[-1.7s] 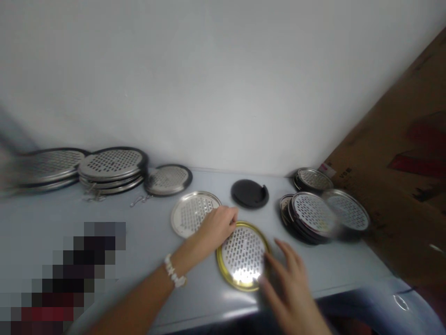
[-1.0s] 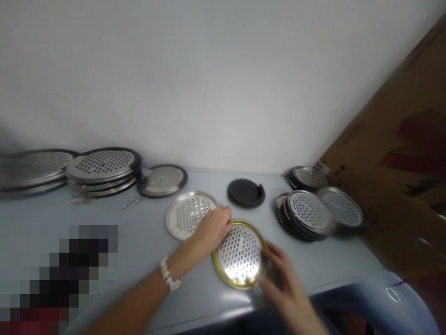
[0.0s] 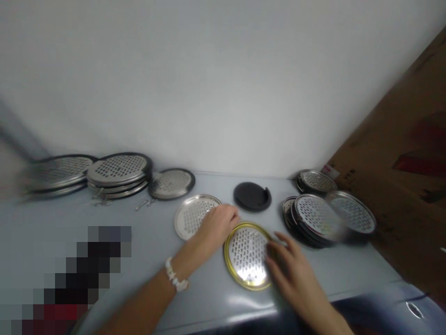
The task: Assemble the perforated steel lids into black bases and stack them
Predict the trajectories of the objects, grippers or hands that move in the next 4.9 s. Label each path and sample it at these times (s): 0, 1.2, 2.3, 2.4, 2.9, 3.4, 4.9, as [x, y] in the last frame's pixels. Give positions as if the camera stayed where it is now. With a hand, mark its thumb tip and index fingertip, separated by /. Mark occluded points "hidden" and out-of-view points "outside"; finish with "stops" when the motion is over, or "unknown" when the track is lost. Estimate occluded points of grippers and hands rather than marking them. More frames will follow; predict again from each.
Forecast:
silver perforated steel lid: [199, 217] [177, 200] [249, 257] [249, 257] [249, 259] [250, 259] [234, 277]
left hand: [235, 217]/[233, 222] [170, 183]/[168, 190] [224, 246]/[226, 243] [236, 265]/[233, 234] [242, 304]/[250, 250] [244, 304]/[243, 249] [239, 334]/[236, 262]
right hand: [270, 259]/[266, 245] [264, 265]/[261, 247] [253, 294]/[266, 239] [252, 295]/[265, 240] [260, 288]/[265, 245] [265, 288]/[264, 255] [264, 301]/[256, 280]

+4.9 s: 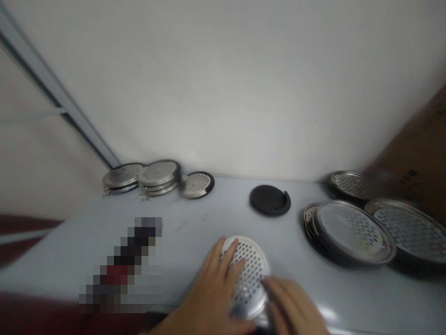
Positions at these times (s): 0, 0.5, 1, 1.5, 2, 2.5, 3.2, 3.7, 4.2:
silver perforated steel lid: [242, 276] [227, 231] [226, 231] [229, 234] [246, 232] [249, 220] hidden hidden hidden
black round plastic base: [270, 200] [269, 200] [260, 206] [264, 216] [252, 233] [253, 220] [243, 228] stops
small metal wire clip: [181, 226] [181, 226] [181, 226] [181, 226] [181, 226] [181, 226] [195, 218] [205, 211] hidden
left hand: [244, 333]/[245, 263] [233, 256]/[226, 222] [227, 254]/[224, 220] [226, 260]/[226, 224] [249, 267]/[247, 222] [253, 238]/[245, 212] [180, 224]/[182, 220] [203, 220]/[207, 214] [239, 204]/[234, 211]
right hand: [270, 308]/[261, 285] [266, 202]/[269, 200] [277, 208]/[276, 194] [276, 203]/[267, 192] [258, 206]/[250, 206] [273, 194]/[258, 194] [253, 206]/[251, 197] [255, 208]/[253, 205] [248, 216]/[241, 212]

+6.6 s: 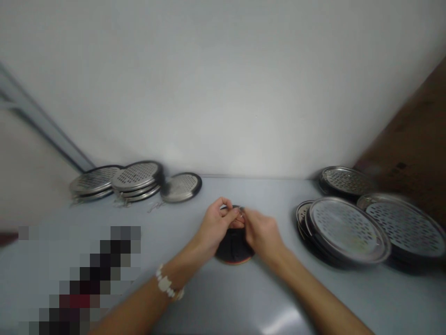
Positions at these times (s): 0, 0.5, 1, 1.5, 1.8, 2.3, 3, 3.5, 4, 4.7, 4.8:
black round plastic base: [235, 235] [235, 235] [235, 235] [235, 235] [235, 235] [235, 235] [235, 235] [232, 227] [233, 228] [237, 221] [236, 219]
small metal wire clip: [240, 213] [240, 214] [242, 212] [237, 247] [237, 256] [237, 259] [238, 252] hidden hidden hidden hidden
left hand: [246, 209]/[232, 209] [244, 207]/[227, 212] [239, 206]/[234, 202] [235, 245]/[239, 248] [229, 252]/[239, 258] [231, 256]/[236, 262] [230, 250]/[239, 256] [227, 246]/[233, 253] [228, 247]/[234, 253] [233, 249]/[242, 233] [225, 239]/[241, 226]
right hand: [246, 218]/[240, 219] [249, 220]/[240, 213] [240, 223]/[234, 217] [236, 250]/[234, 249] [247, 253]/[241, 263] [243, 257]/[236, 262] [247, 251]/[241, 257] [244, 251]/[234, 252] [245, 252]/[230, 250] [249, 248]/[235, 246] [243, 245]/[225, 241]

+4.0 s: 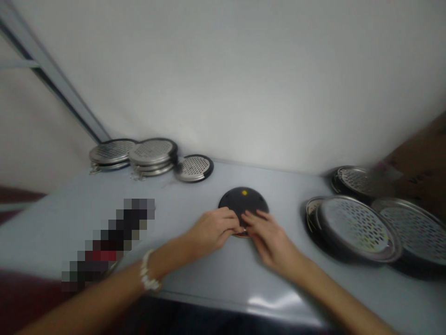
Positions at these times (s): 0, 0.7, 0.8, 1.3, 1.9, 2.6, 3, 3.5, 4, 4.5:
black round plastic base: [243, 211] [247, 205] [247, 203] [199, 164] stops
perforated steel lid with yellow-green mark: [360, 228] [360, 228] [360, 228] [360, 228] [360, 228] [360, 228] [359, 225] [356, 226] [263, 213] [238, 208]
left hand: [238, 228]/[243, 234] [242, 230]/[252, 217] [235, 221]/[252, 210] [190, 171]/[189, 168] [170, 185]/[167, 172] [206, 193]/[207, 176] [247, 194]/[252, 186] [245, 200]/[252, 195] [245, 189]/[248, 186] [226, 184]/[228, 184]
right hand: [254, 235]/[241, 230] [260, 231]/[247, 228] [257, 227]/[241, 221] [269, 198]/[264, 199] [262, 204]/[257, 205] [333, 232]/[346, 224] [353, 256]/[365, 253] [357, 259]/[361, 260] [272, 244]/[272, 244] [328, 245]/[336, 233]

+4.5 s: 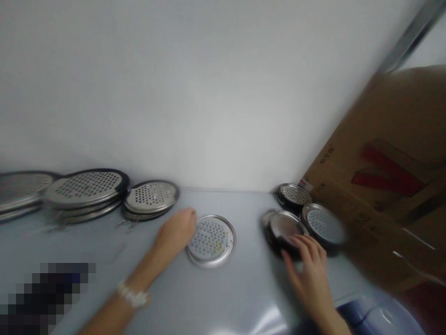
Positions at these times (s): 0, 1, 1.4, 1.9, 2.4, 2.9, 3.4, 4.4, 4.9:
perforated steel lid with yellow-green mark: [211, 240] [192, 229] [187, 224] [187, 224] [187, 224] [187, 224] [194, 227] [245, 280] [244, 281]
plain steel dish: [287, 229] [230, 277] [231, 268] [208, 271] [209, 281] [213, 306] stops
black round plastic base: [289, 236] [235, 278] [237, 269] [240, 230] stops
left hand: [194, 216]/[195, 215] [206, 232]/[198, 206] [214, 258]/[218, 221] [188, 279]/[206, 220] [195, 224]/[194, 209] [205, 234]/[204, 213] [204, 243]/[200, 212] outside/[229, 260] outside/[216, 255]
right hand: [285, 253]/[288, 240] [256, 308]/[247, 297] [252, 262]/[243, 253] [257, 225]/[241, 220] [215, 246]/[213, 247] [225, 231]/[221, 238] [228, 228]/[221, 227] [246, 213]/[239, 213] [244, 214]/[237, 215]

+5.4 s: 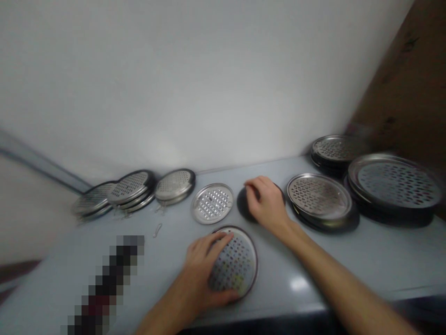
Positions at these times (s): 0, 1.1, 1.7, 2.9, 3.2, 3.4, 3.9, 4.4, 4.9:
perforated steel lid with yellow-green mark: [230, 263] [229, 266] [232, 264] [234, 272] [233, 266] [228, 258] [235, 273] [235, 272] [214, 279]
left hand: [228, 295]/[232, 237] [220, 302]/[224, 234] [213, 283]/[221, 242] [223, 293]/[229, 248] [220, 282]/[225, 246] [218, 275]/[221, 244] [231, 294]/[222, 261] [226, 302]/[222, 268] [230, 334]/[219, 274]
right hand: [250, 187]/[242, 190] [249, 188]/[242, 190] [219, 232]/[221, 235] [224, 214]/[225, 224] [225, 213]/[225, 222] [226, 209]/[227, 221] [228, 206]/[229, 218] [227, 207]/[228, 218] [243, 299]/[231, 255]

